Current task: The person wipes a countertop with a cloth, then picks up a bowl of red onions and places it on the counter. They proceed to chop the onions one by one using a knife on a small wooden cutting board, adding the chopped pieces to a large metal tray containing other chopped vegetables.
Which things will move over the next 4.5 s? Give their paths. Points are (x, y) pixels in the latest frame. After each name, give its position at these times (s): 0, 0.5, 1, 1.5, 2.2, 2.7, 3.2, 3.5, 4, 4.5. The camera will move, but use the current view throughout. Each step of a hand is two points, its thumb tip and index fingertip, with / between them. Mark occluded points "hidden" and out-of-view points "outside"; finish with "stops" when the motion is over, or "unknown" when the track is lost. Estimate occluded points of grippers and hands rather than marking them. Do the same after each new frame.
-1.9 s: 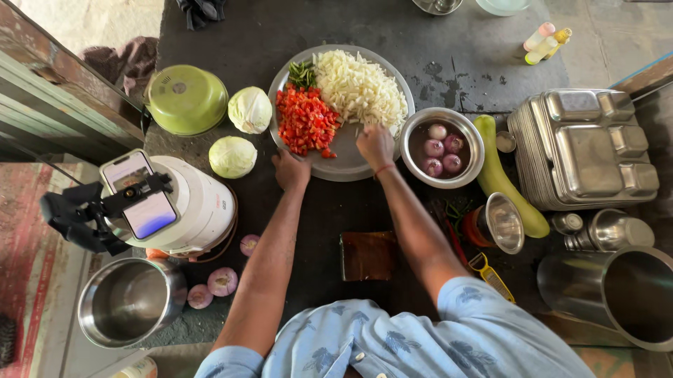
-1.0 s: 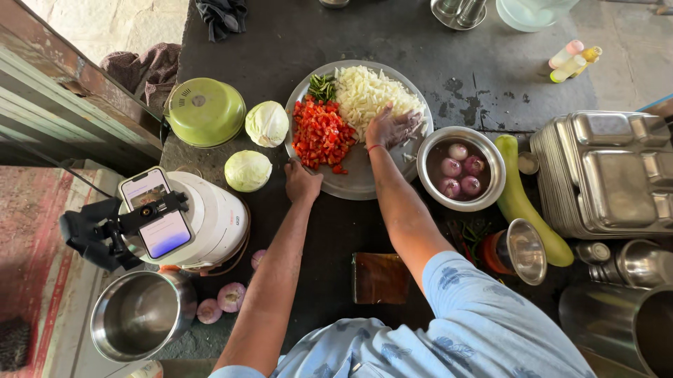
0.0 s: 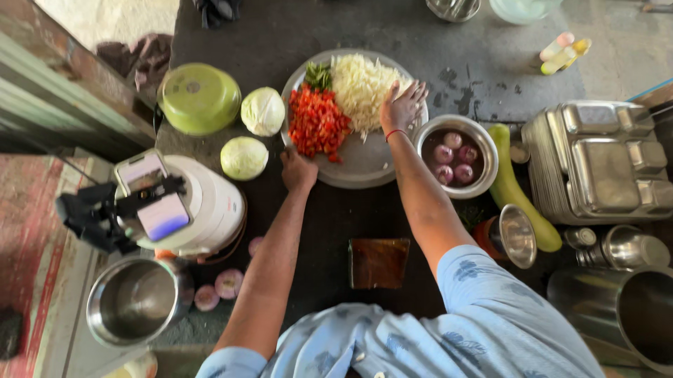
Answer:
pile of chopped cabbage: (368, 89) (372, 93) (376, 110) stops
small wooden cutting board: (379, 262) (379, 262) (379, 262) (379, 262) (379, 262) (379, 262) (379, 262) (379, 262) (360, 254) (367, 251)
left hand: (317, 159)/(286, 143) (320, 160)/(285, 143) (317, 158)/(284, 139) (317, 159)/(285, 139) (320, 153)/(287, 132) (305, 150)/(280, 135) (369, 251)/(378, 234) (360, 180)/(355, 151) (349, 238)/(340, 216) (358, 191)/(359, 168)
right hand: (390, 78)/(420, 75) (358, 116)/(373, 89) (348, 149)/(347, 147) (369, 157)/(373, 159) (371, 136)/(372, 125) (411, 151)/(417, 141) (364, 244)/(360, 227) (440, 245)/(444, 226) (364, 280)/(373, 227) (366, 276)/(377, 228)

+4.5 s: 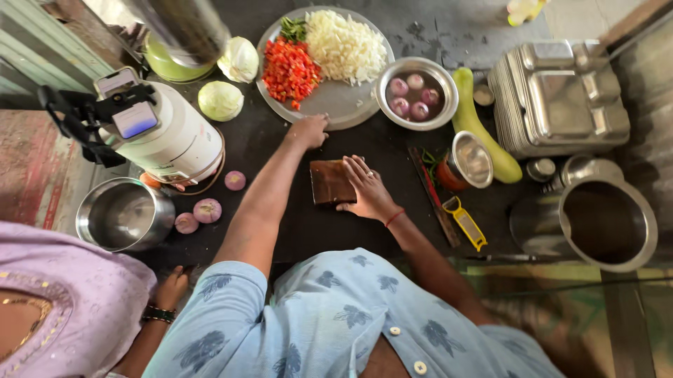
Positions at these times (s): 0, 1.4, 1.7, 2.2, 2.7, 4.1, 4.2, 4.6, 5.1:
large round metal tray: (326, 68) (323, 96) stops
red-bladed knife: (433, 196) (433, 196) (433, 196) (433, 196) (433, 196) (416, 196) (400, 196) (329, 177) (332, 182)
peeled red onion: hidden hidden hidden (438, 95) (438, 102) (328, 175) stops
left hand: (331, 133)/(332, 113) (339, 208)/(333, 156) (337, 208)/(333, 154) (335, 208)/(331, 153) (325, 202)/(307, 149) (326, 190)/(326, 165) (325, 190)/(325, 166) (324, 184)/(327, 167) (323, 181)/(327, 169)
right hand: (338, 209)/(345, 160) (404, 112)/(410, 101) (403, 115)/(414, 92) (422, 83)/(430, 91) (425, 79)/(441, 64) (416, 225)/(421, 229) (395, 231)/(402, 230) (341, 209)/(339, 223) (338, 210)/(343, 225)

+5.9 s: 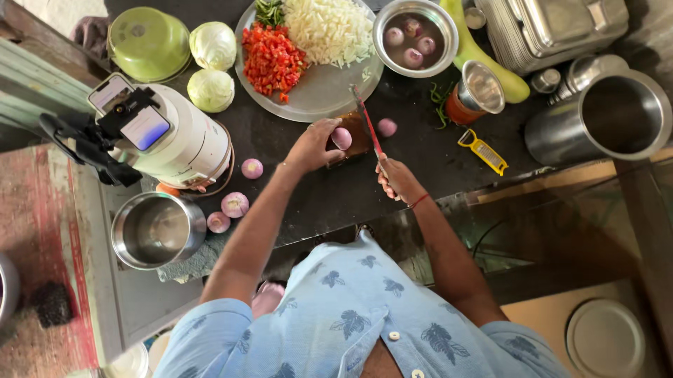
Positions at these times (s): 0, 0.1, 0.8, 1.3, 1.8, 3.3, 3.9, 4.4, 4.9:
red-bladed knife: (372, 134) (370, 135) (354, 143) (351, 144) (349, 143) (348, 145) (346, 146) (347, 152) (350, 145)
left hand: (342, 154)/(339, 119) (337, 149)/(337, 113) (331, 149)/(351, 139) (332, 149)/(350, 144) (332, 149)/(352, 143) (336, 153)/(346, 149) (337, 152)/(349, 149) stops
right hand: (382, 152)/(378, 171) (380, 155)/(376, 175) (367, 159)/(370, 183) (359, 155)/(360, 176) (356, 152)/(360, 172) (360, 153)/(368, 172) (358, 154)/(366, 174) (354, 159)/(359, 170) (362, 158)/(361, 153)

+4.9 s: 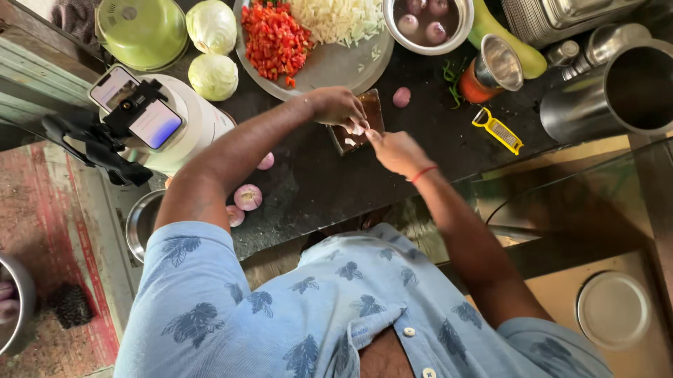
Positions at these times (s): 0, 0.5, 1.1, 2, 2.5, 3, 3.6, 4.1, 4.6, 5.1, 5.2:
red-bladed knife: (366, 129) (404, 131) (366, 132) (370, 134) (379, 133) (376, 125) (369, 125) (369, 130) (363, 116) stops
left hand: (352, 133)/(366, 131) (354, 127)/(361, 108) (362, 129)/(355, 93) (356, 122)/(351, 119) (354, 121)/(354, 118) (356, 121)/(355, 115) (360, 122)/(362, 119) (365, 127)/(364, 122) (359, 127)/(358, 119) stops
right hand: (376, 141)/(374, 135) (414, 165)/(411, 180) (366, 157)/(363, 163) (374, 156)/(372, 164) (384, 147)/(391, 158) (383, 143)/(388, 165) (375, 165)/(380, 135) (364, 162)/(371, 129) (365, 164)/(366, 141) (367, 162)/(372, 148) (363, 159)/(366, 137)

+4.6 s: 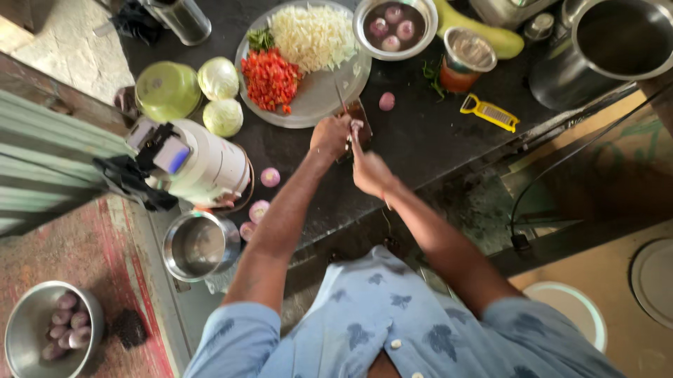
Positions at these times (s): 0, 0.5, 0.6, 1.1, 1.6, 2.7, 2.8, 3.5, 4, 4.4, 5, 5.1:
right hand: (360, 166)/(357, 145) (362, 165)/(365, 151) (356, 161)/(356, 141) (362, 163)/(357, 144) (364, 164)/(356, 131) (361, 157)/(346, 129) (362, 156)/(345, 127) (360, 162)/(349, 134) (363, 161)/(352, 129) (364, 163)/(361, 152) (356, 160)/(341, 132) (356, 158)/(341, 126)

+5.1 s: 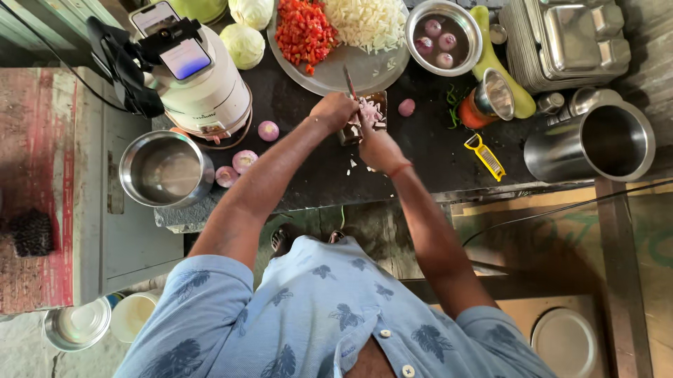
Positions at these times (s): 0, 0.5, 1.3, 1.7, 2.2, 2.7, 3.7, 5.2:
red-bladed knife: (356, 107) (353, 109) (358, 112) (358, 113) (356, 111) (351, 104) (429, 144) (429, 149)
peeled red onion: (366, 113) (365, 113) (367, 113) (367, 116) (365, 114) (366, 114) (363, 111) (355, 82)
left hand: (353, 116)/(352, 116) (353, 116)/(351, 116) (349, 120)/(348, 119) (348, 116)/(348, 117) (348, 113)/(348, 114) (345, 114)/(348, 114) (366, 143)/(374, 135) (404, 109)/(410, 99)
right hand: (361, 145)/(360, 107) (362, 154)/(365, 144) (359, 148)/(363, 112) (355, 150)/(361, 116) (366, 153)/(368, 114) (353, 141)/(356, 107) (440, 184)/(442, 172) (416, 183)/(422, 180)

